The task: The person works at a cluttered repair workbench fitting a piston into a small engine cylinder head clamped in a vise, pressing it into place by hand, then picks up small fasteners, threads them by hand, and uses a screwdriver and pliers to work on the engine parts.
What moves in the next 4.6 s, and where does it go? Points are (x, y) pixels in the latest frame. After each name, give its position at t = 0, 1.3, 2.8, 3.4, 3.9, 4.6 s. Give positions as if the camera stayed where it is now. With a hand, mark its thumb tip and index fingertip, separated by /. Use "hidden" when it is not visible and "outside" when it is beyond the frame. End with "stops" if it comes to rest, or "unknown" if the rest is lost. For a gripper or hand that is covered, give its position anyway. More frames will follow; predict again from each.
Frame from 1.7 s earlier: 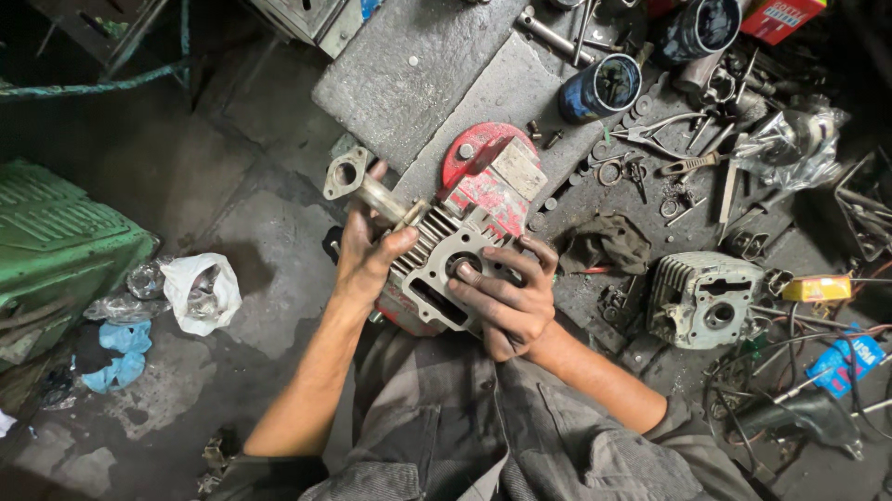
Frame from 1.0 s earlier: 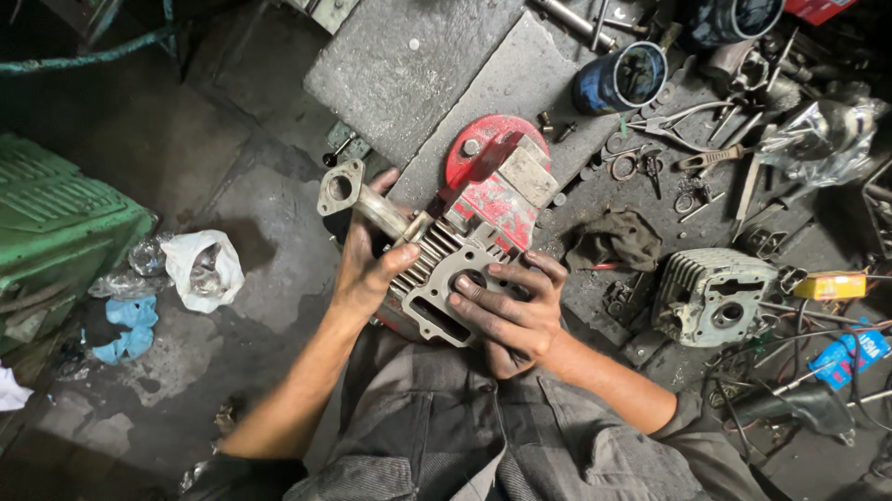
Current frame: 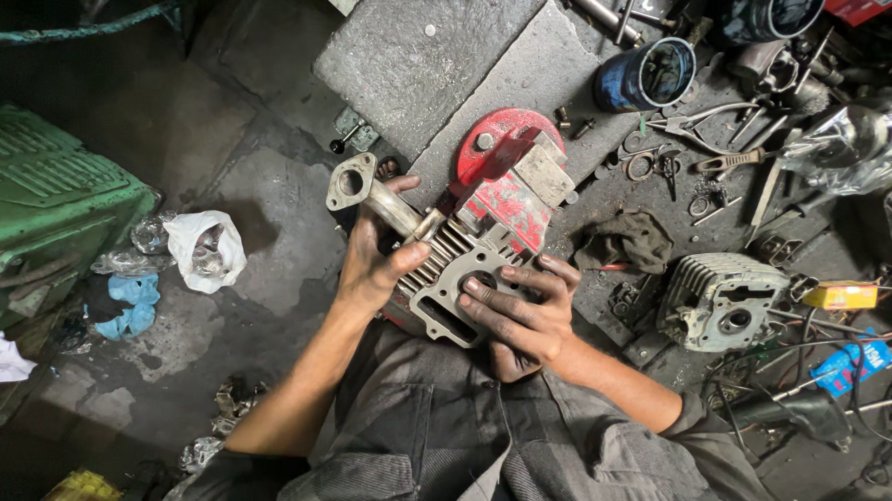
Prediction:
left hand: (421, 253)/(410, 181) (422, 257)/(407, 173) (425, 256)/(411, 167) (424, 254)/(423, 196) (422, 252)/(406, 169) (416, 225)/(410, 156)
right hand: (487, 328)/(467, 296) (493, 334)/(470, 303) (497, 327)/(472, 317) (493, 333)/(468, 300) (494, 336)/(470, 300) (494, 313)/(467, 286)

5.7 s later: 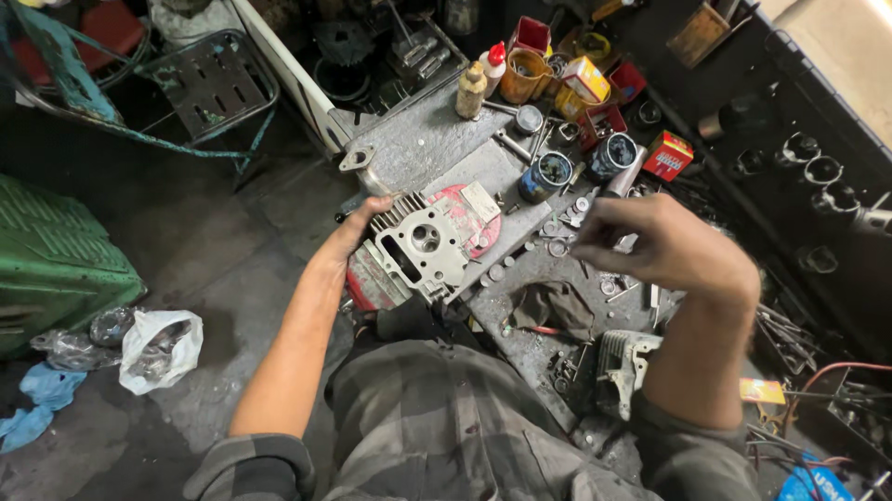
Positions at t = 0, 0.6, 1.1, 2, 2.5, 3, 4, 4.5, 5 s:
small metal engine valve: (571, 246) (564, 338) (482, 336) (291, 332) (253, 329) (251, 318) (248, 302) (251, 287) (401, 275)
left hand: (387, 200)/(413, 205) (353, 380)/(342, 390) (412, 384)/(416, 372) (283, 342)/(296, 338) (242, 314)/(252, 304) (233, 268)/(254, 262) (233, 286)/(248, 282) (245, 280)/(249, 263) (374, 221)/(372, 222)
right hand: (579, 261)/(582, 247) (578, 343)/(576, 335) (457, 388)/(449, 374) unknown

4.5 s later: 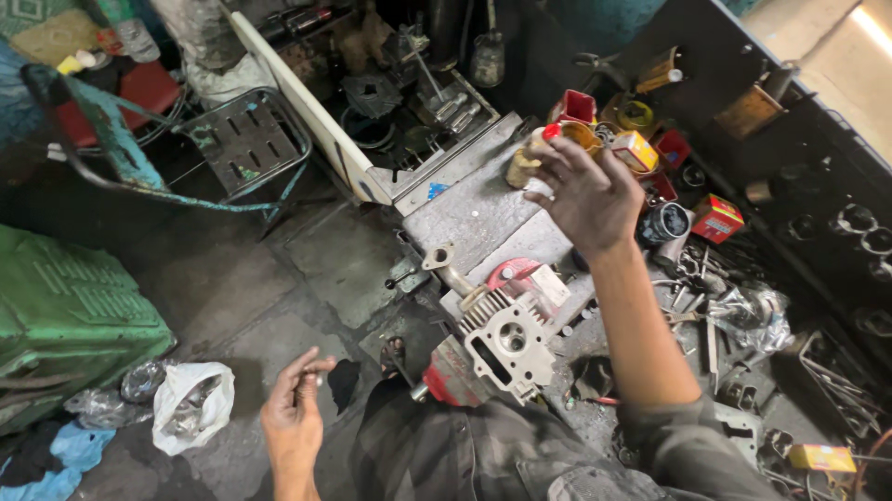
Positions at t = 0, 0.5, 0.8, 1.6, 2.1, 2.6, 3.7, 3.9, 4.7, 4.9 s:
small metal engine valve: (318, 379) (492, 383) (660, 387) (669, 438) outside outside outside outside outside outside
left hand: (311, 372)/(315, 354) (469, 333)/(469, 336) (638, 399)/(634, 391) (642, 447)/(669, 466) outside outside outside outside outside outside
right hand: (588, 157)/(551, 147) (708, 271)/(625, 241) (715, 373)/(650, 342) (708, 498)/(636, 410) outside/(616, 458) outside outside outside outside outside

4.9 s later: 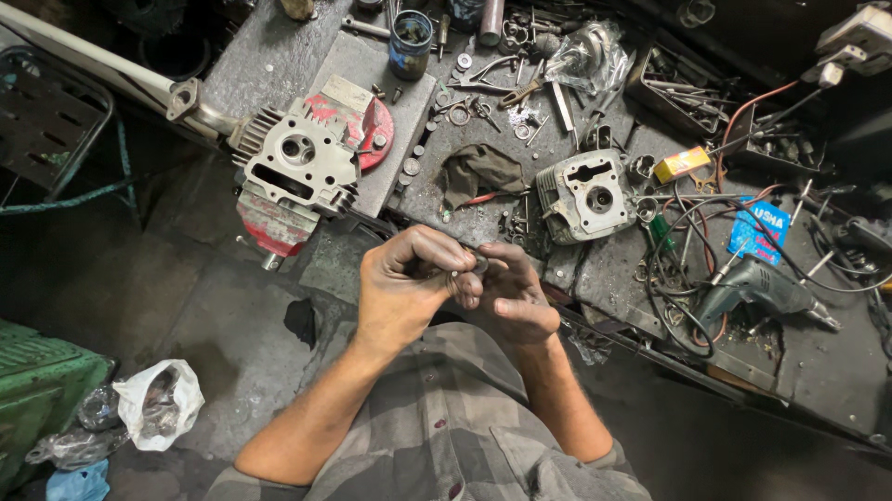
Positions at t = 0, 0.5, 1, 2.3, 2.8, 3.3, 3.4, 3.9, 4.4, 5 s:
small metal engine valve: (477, 264) (469, 257) (480, 268) (485, 283) (496, 294) (497, 294) (497, 295) (494, 290) (490, 280) hidden
left hand: (469, 269)/(456, 266) (475, 274)/(444, 265) (473, 269)/(465, 266) (486, 292)/(459, 275) (487, 291)/(477, 278) (483, 279)/(483, 284) (481, 278)/(483, 285) (487, 287)/(478, 277) (477, 274)/(469, 265) (351, 246)/(352, 254)
right hand: (505, 313)/(487, 248) (496, 314)/(487, 251) (492, 308)/(487, 251) (498, 318)/(498, 273) (499, 322)/(498, 275) (497, 324)/(497, 274) (496, 325)/(497, 269) (497, 324)/(496, 273) (494, 314)/(491, 262) (392, 234)/(371, 196)

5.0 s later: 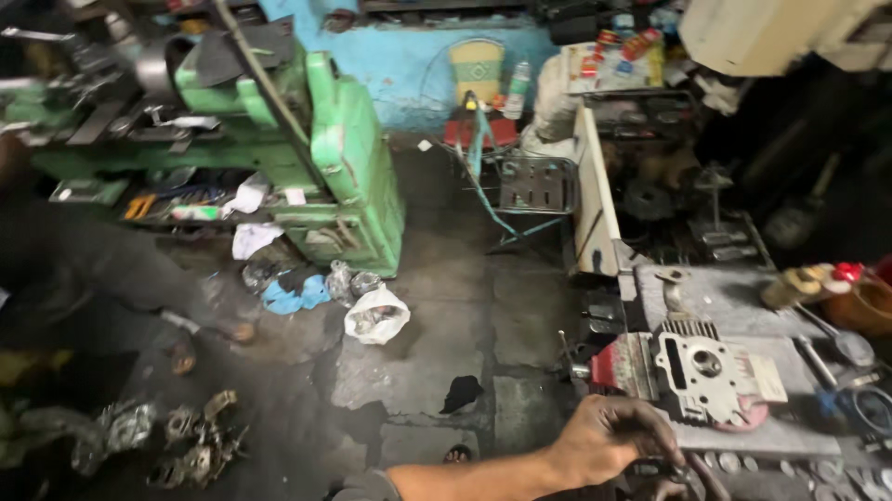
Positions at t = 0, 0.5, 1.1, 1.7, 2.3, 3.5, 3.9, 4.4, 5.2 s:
small metal engine valve: hidden hidden (671, 484) (726, 479) (746, 486) (762, 500) outside outside outside
left hand: (664, 447)/(663, 452) (632, 433)/(646, 436) (651, 466)/(651, 462) (708, 463)/(707, 460) (762, 461)/(752, 462) (766, 485)/(768, 468) (763, 488)/(765, 472) (764, 498)/(757, 466) (770, 484)/(769, 489)
right hand: (661, 476)/(682, 436) (692, 469)/(693, 441) (691, 445)/(715, 410) outside/(741, 478) (744, 498)/(751, 487) outside outside/(762, 500) outside outside

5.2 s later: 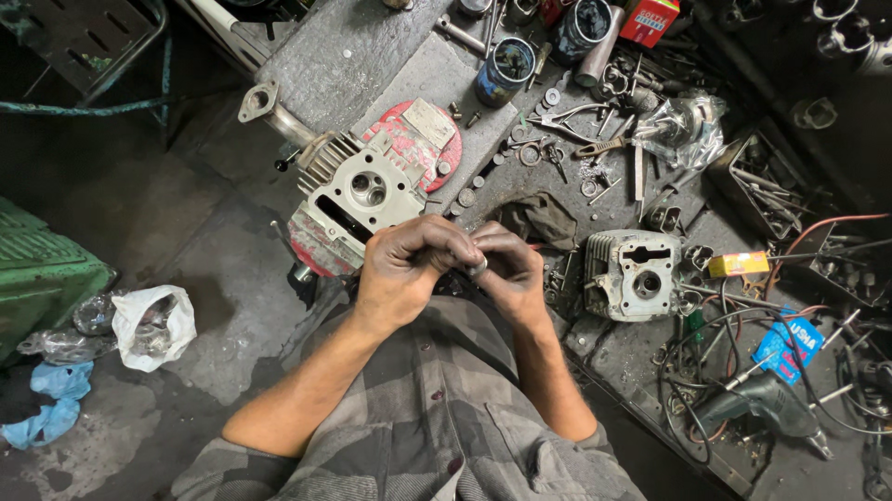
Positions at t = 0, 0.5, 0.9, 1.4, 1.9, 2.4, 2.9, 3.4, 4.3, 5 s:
small metal engine valve: (477, 264) (469, 251) (466, 251) (469, 243) (478, 259) stops
left hand: (466, 250)/(466, 257) (454, 241)/(448, 246) (447, 234)/(440, 245) (448, 236)/(433, 254) (463, 254)/(449, 263) (465, 257)/(454, 251) (465, 260)/(454, 253) (462, 248)/(455, 257) (466, 258)/(441, 238) (465, 255)/(449, 236)
right hand: (469, 269)/(475, 249) (461, 286)/(478, 229) (466, 264)/(463, 230) (459, 275)/(456, 252) (467, 271)/(481, 244) (473, 268)/(485, 244) (474, 275)/(490, 237) (469, 275)/(481, 242) (471, 275)/(484, 246) (468, 272)/(477, 241)

